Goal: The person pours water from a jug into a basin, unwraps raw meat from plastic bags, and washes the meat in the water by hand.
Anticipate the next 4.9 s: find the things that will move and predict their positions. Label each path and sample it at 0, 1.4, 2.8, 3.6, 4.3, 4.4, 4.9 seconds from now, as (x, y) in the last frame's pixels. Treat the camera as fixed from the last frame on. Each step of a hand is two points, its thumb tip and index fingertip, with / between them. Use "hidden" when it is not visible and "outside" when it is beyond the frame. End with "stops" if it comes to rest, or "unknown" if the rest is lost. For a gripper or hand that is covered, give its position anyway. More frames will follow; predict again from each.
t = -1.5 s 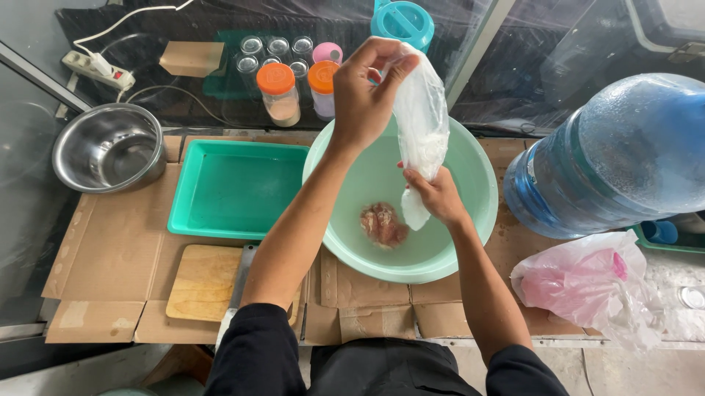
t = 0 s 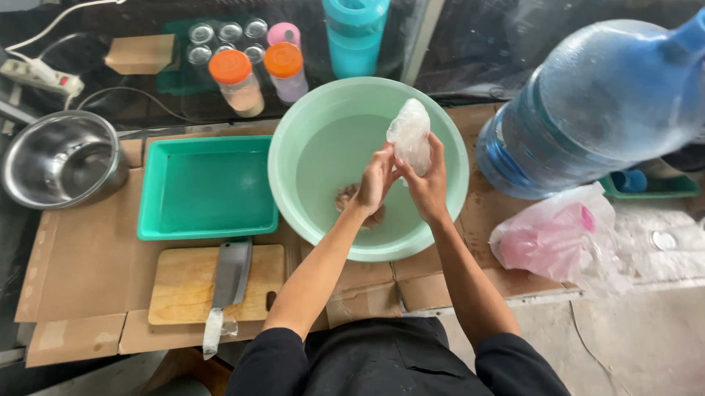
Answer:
clear whitish plastic bag: (410, 136) (677, 174) (645, 173) (645, 173) hidden hidden hidden
pink and white plastic bag: (556, 236) (644, 241) (606, 221) (596, 235) stops
left hand: (391, 148)/(407, 137) (609, 237)/(595, 190) (594, 225)/(559, 202) (422, 236)/(422, 227) (325, 268)/(315, 252) (318, 270)/(307, 254) (325, 250)/(307, 242)
right hand: (400, 163)/(423, 134) (680, 187)/(676, 182) (643, 213)/(638, 211) (489, 199)/(497, 186) (372, 265)/(384, 253) (372, 264)/(383, 253) (371, 270)/(385, 259)

